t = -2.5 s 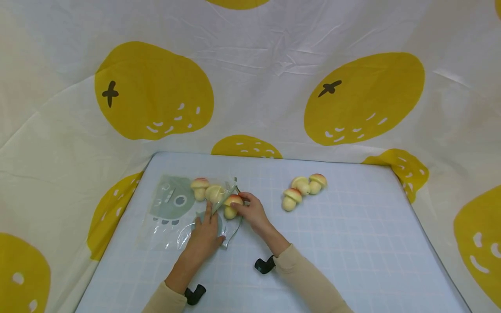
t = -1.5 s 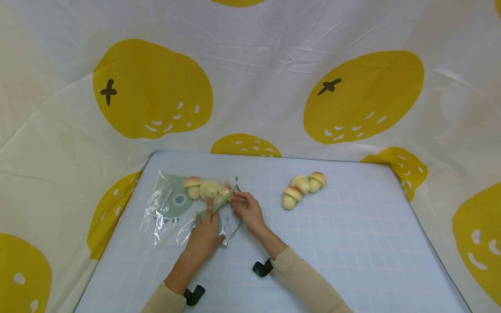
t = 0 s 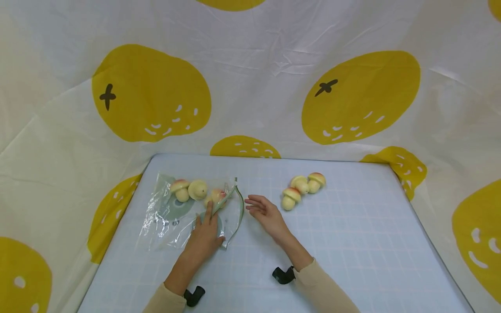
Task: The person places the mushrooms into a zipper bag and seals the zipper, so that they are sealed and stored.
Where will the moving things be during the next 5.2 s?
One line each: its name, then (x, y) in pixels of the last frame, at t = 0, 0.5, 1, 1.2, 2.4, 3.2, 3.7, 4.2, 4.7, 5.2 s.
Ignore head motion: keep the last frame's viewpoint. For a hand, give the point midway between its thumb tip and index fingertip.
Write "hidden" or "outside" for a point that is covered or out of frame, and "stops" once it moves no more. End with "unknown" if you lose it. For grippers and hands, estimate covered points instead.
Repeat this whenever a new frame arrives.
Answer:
cream toy mushroom with red-tipped cap: (315, 182) (315, 182) (315, 182) (315, 182) (315, 182) (317, 182) (322, 180) (311, 185) (283, 194) (258, 201)
right hand: (248, 205) (268, 202) (299, 187) (310, 180) (321, 177) (321, 178) (328, 177) (314, 181) (285, 192) (259, 199)

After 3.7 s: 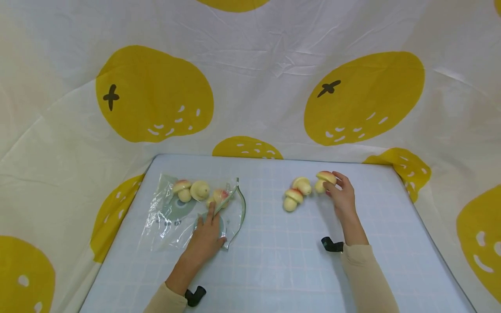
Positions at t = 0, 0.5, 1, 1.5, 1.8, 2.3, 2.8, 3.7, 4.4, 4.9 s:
cream toy mushroom with red-tipped cap: (324, 181) (313, 186) (285, 195) (259, 202) (248, 204) (237, 206) (233, 206) (223, 196) stops
right hand: (330, 178) (316, 182) (287, 193) (261, 200) (248, 201) (239, 202) (239, 205) (232, 203) (227, 198) (242, 202)

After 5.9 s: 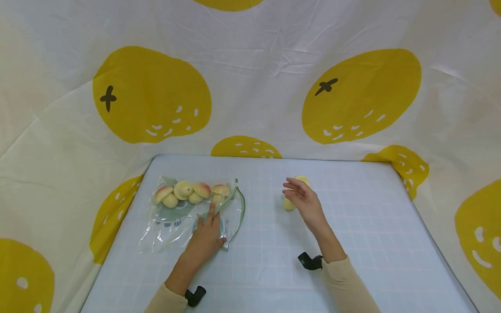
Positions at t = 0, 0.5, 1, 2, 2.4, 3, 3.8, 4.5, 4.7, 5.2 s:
cream toy mushroom with red-tipped cap: (301, 182) (301, 182) (301, 182) (301, 184) (304, 178) (287, 181) (261, 197) (239, 205) stops
right hand: (286, 187) (308, 182) (310, 183) (308, 184) (311, 179) (294, 184) (266, 198) (244, 205) stops

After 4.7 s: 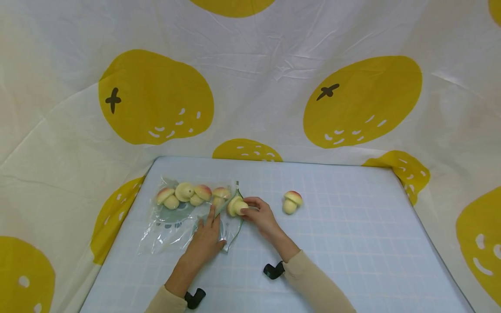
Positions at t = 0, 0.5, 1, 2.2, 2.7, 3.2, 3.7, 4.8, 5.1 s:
cream toy mushroom with red-tipped cap: (238, 206) (237, 205) (235, 205) (226, 204) (221, 202) (214, 204) stops
right hand: (241, 207) (242, 208) (240, 209) (231, 206) (232, 205) (230, 205) (237, 206) (285, 194) (294, 191)

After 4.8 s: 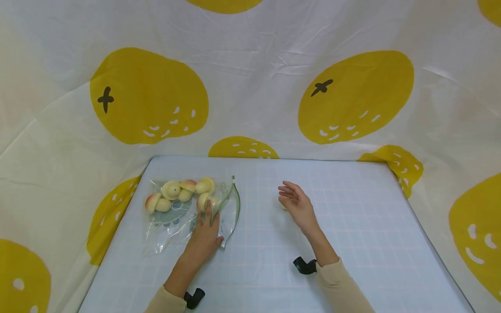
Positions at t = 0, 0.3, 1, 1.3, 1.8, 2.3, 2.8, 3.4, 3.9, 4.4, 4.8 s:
cream toy mushroom with red-tipped cap: (288, 198) (288, 198) (288, 198) (288, 198) (287, 198) (288, 197) (253, 182) (253, 182) (258, 180) (261, 180) (259, 184)
right hand: (281, 191) (290, 187) (298, 187) (295, 190) (290, 193) (293, 192) (288, 189) (262, 189) (264, 179) (265, 182) (263, 186)

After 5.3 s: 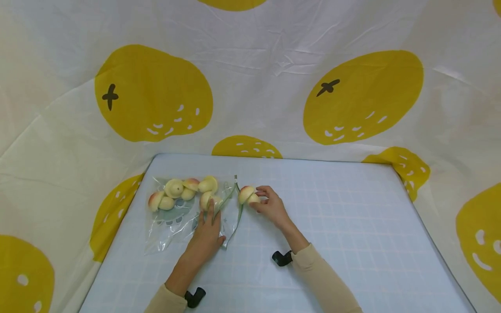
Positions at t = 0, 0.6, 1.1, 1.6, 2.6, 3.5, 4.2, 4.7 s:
cream toy mushroom with red-tipped cap: (248, 197) (234, 203) (230, 199) (224, 196) (207, 202) (211, 200) stops
left hand: (220, 227) (220, 226) (219, 225) (218, 225) (220, 224) (222, 216) (225, 180) (229, 169)
right hand: (252, 197) (237, 203) (233, 200) (233, 198) (226, 203) (241, 199) (246, 189) (244, 182)

